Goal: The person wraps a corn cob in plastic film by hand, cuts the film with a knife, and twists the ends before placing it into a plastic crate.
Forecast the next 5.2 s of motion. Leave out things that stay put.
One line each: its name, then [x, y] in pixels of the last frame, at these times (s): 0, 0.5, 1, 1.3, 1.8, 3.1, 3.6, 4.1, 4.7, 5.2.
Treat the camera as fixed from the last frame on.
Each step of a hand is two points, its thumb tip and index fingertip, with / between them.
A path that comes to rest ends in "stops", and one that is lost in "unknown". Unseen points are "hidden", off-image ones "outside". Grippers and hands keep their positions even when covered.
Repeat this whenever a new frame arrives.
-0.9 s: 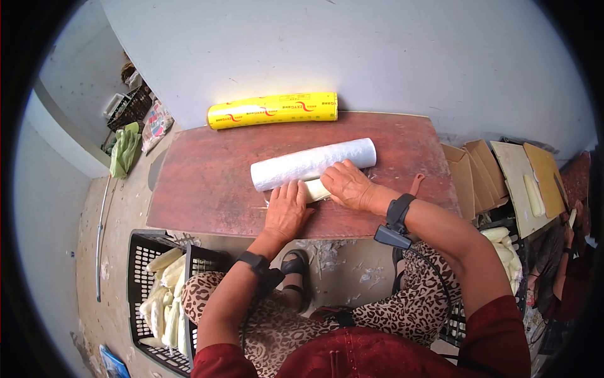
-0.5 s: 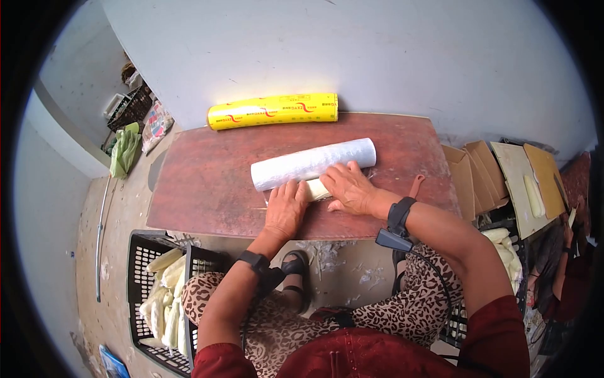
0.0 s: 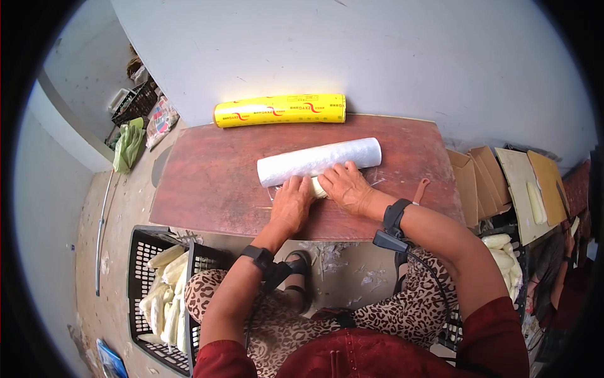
husked corn cob: [319, 187] [322, 186] [321, 203] [323, 207] [334, 200] [331, 196] [332, 196] [327, 194] stops
white roll of clear plastic film: [319, 161] [319, 161] [321, 174] [322, 178] [318, 162] stops
left hand: [310, 200]/[308, 178] [318, 200]/[309, 177] [318, 215]/[312, 196] [317, 219]/[314, 200] [318, 211]/[314, 194] [316, 203]/[314, 192] [317, 202]/[315, 191] [301, 191]/[303, 188] [289, 214]/[284, 209] [274, 210]/[267, 208]
right hand: [330, 189]/[324, 183] [331, 188]/[324, 181] [335, 205]/[327, 198] [330, 210]/[327, 200] [331, 164]/[324, 150] [354, 176]/[361, 177] [381, 162]/[378, 157] [321, 214]/[315, 193] [322, 207]/[314, 192] [323, 206]/[315, 193]

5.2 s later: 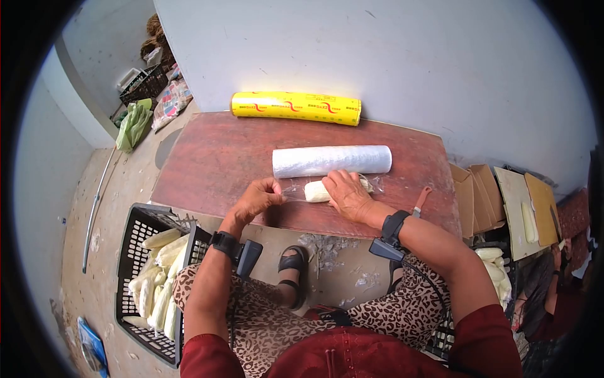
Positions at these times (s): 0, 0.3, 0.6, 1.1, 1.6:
left hand: [285, 199]/[279, 196] [272, 190]/[269, 190] [291, 180]/[289, 182] [285, 177]/[286, 183] [294, 182]/[293, 184]

